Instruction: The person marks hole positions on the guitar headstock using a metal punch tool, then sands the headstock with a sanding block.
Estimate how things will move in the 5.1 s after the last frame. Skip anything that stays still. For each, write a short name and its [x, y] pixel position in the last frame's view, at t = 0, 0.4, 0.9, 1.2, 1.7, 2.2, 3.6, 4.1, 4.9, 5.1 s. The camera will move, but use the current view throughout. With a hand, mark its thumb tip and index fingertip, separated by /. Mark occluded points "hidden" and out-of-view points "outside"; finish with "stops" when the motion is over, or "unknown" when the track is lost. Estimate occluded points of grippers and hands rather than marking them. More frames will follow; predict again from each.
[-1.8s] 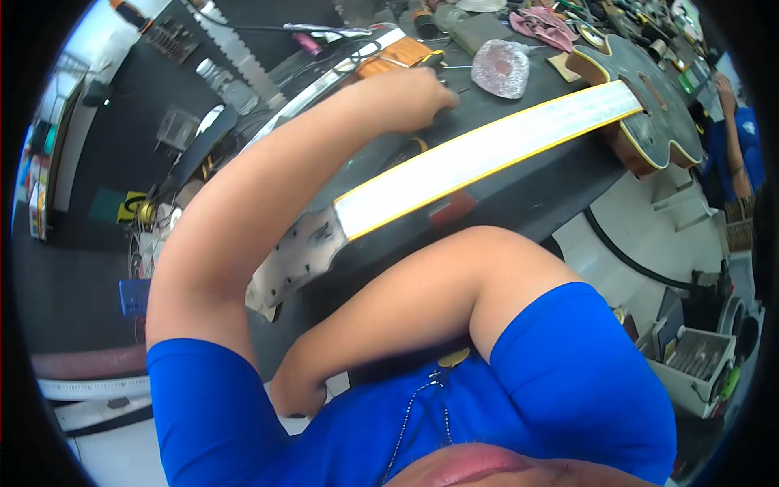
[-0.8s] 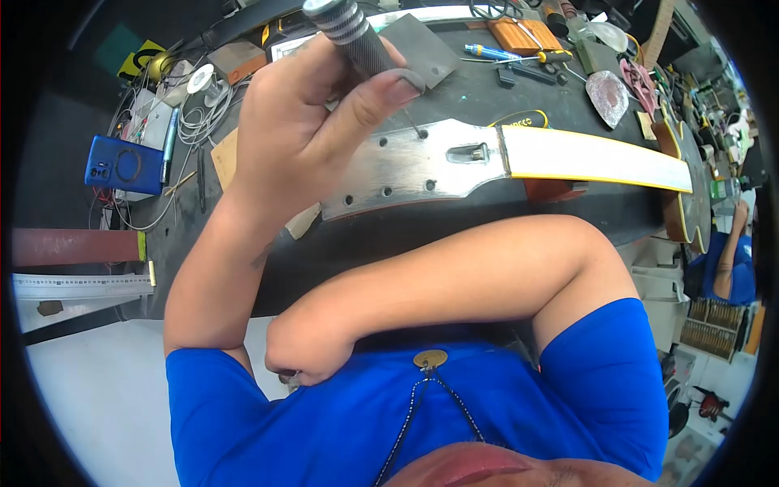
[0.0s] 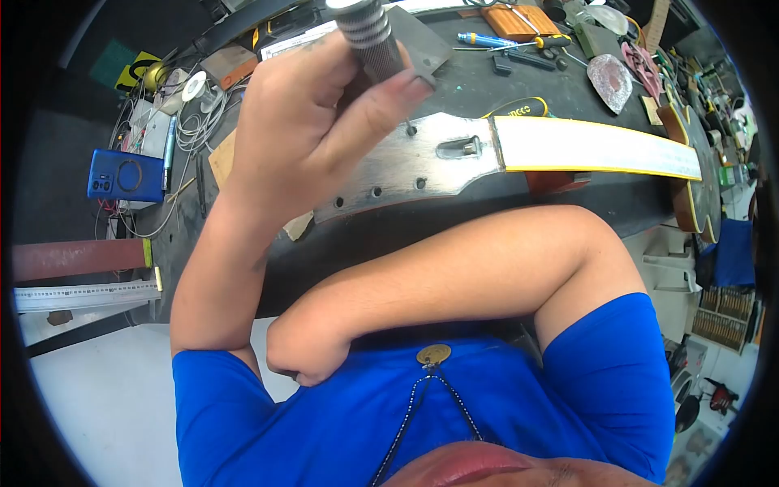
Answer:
knurled metal punch tool: [380, 55] [363, 53] [364, 65] [369, 71] [296, 35] [313, 71] [318, 84] [302, 76] [246, 103] [249, 112]
left hand: [396, 79]/[395, 71] [391, 79]/[390, 70] [388, 93]/[389, 77] [392, 99]/[394, 88] [293, 53]/[324, 53] [325, 97]/[331, 93] [326, 107]/[329, 100] [318, 102]/[322, 80] [254, 126]/[270, 113] [257, 129]/[274, 116]

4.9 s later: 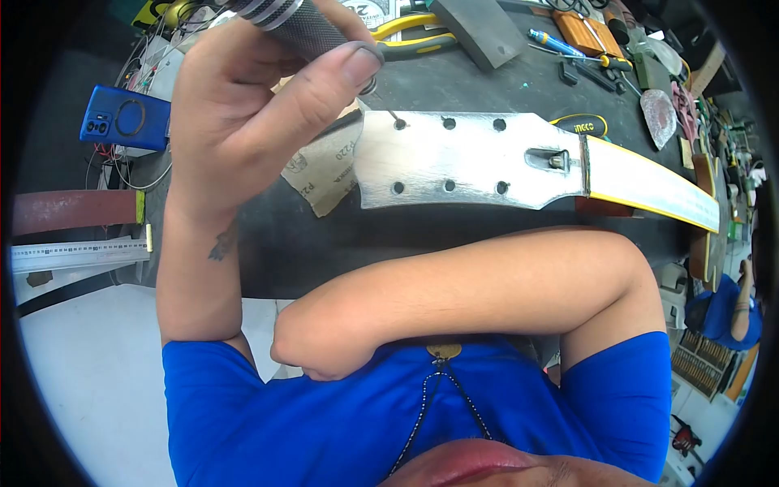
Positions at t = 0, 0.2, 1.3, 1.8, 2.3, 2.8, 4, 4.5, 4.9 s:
knurled metal punch tool: [314, 34] [316, 48] [330, 34] [348, 38] [286, 34] [338, 118] [332, 122] [334, 112] [306, 110]
left hand: [321, 68]/[343, 56] [325, 73]/[348, 61] [344, 63]/[360, 54] [367, 69]/[379, 62] [301, 69]/[329, 54] [349, 172]/[365, 129] [354, 167]/[366, 120] [359, 174]/[384, 116] [326, 152]/[343, 109]

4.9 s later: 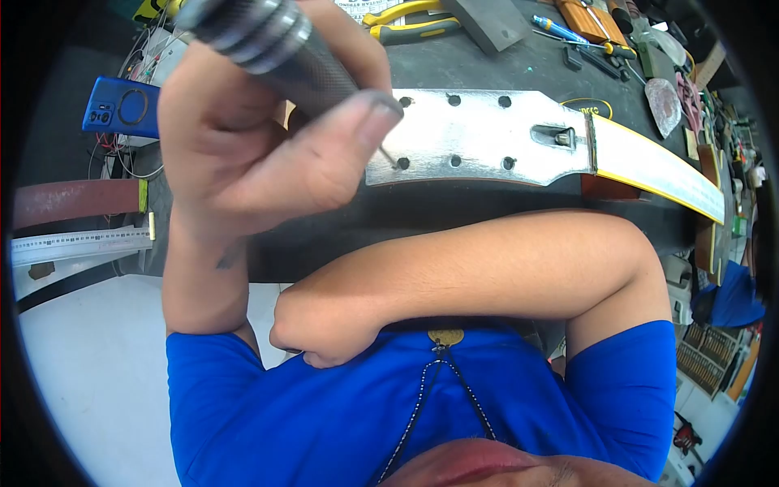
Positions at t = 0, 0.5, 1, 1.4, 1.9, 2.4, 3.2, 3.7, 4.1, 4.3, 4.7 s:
knurled metal punch tool: [310, 75] [360, 89] [362, 109] [394, 115] [421, 82] [411, 85] [408, 96] [409, 83] [372, 66] [463, 80] [506, 93]
left hand: [330, 115]/[348, 75] [406, 133]/[414, 80] [430, 156]/[436, 95] [451, 151]/[457, 106] [461, 134]/[466, 99] [457, 123]/[457, 87] [458, 129]/[461, 95] [454, 126]/[451, 87] [443, 102]/[449, 41] [509, 125]/[490, 65] [542, 139]/[524, 94]

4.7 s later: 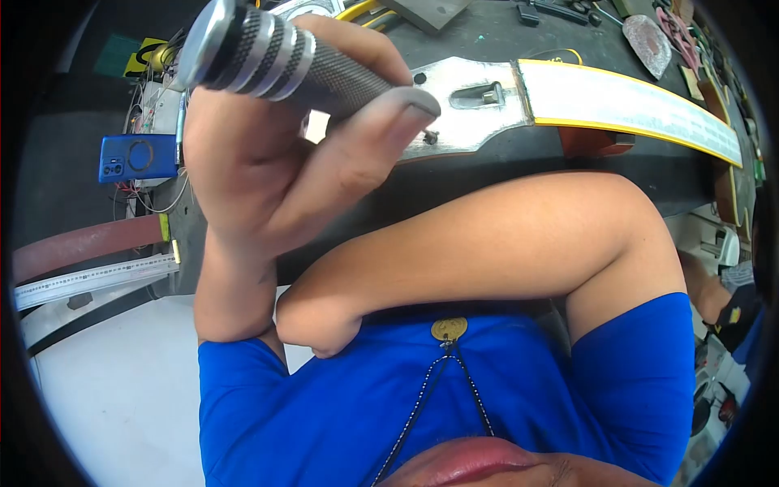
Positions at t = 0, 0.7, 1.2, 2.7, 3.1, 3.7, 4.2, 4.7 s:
knurled metal punch tool: [335, 83] [338, 92] [245, 64] [309, 94] [384, 122] [392, 107] [171, 125] [281, 132]
left hand: [375, 109]/[374, 71] [391, 112]/[392, 78] [212, 81]/[287, 35] [383, 121]/[386, 93] [416, 137]/[415, 114] [396, 118]/[398, 102] [201, 122]/[245, 61] [331, 130]/[329, 110]

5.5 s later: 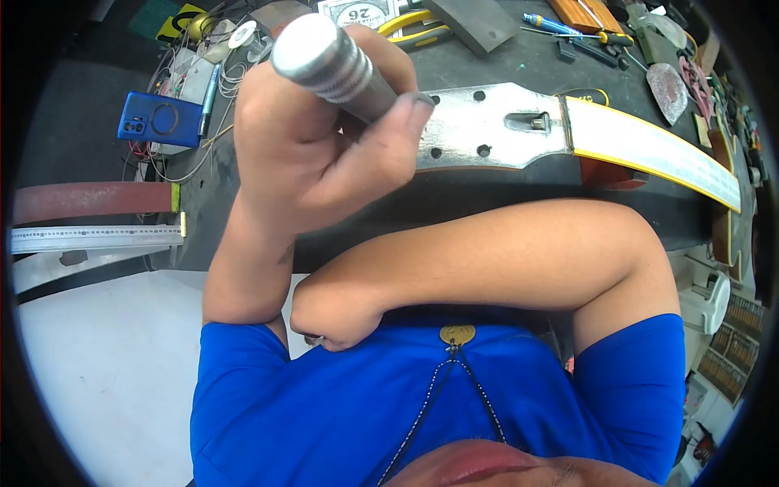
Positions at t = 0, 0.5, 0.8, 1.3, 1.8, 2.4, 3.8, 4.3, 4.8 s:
knurled metal punch tool: [362, 90] [390, 113] [358, 96] [394, 121] [371, 96] [372, 83] [339, 113] [246, 48] [320, 56]
left hand: [391, 112]/[393, 91] [422, 133]/[425, 124] [397, 126]/[410, 106] [417, 149]/[425, 112] [401, 115]/[407, 113] [407, 112]/[408, 110] [368, 139]/[361, 128] [242, 38]/[271, 27] [347, 61]/[354, 62]

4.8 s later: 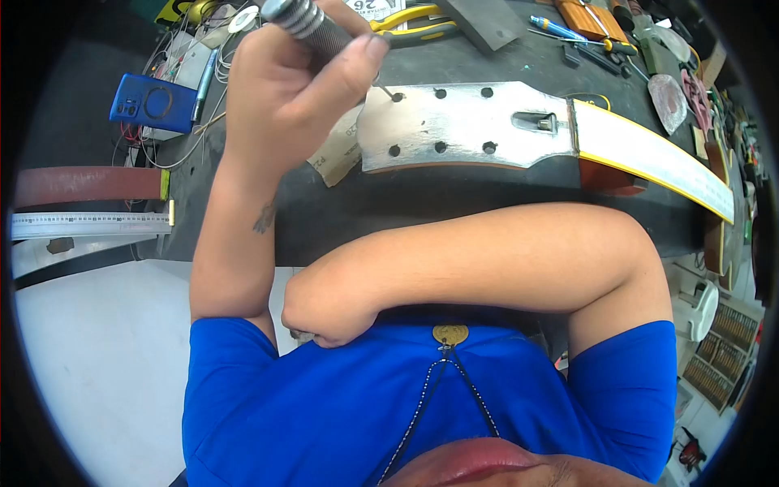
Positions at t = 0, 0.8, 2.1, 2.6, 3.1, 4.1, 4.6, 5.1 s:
knurled metal punch tool: [331, 39] [334, 31] [416, 27] [417, 56] [388, 33] outside [458, 15] [486, 28]
left hand: [360, 46]/[366, 48] [376, 52]/[379, 46] [438, 53]/[438, 48] [441, 83]/[443, 66] [423, 53]/[429, 42] [484, 16]/[489, 13] [494, 62]/[497, 57] [499, 59]/[493, 50]

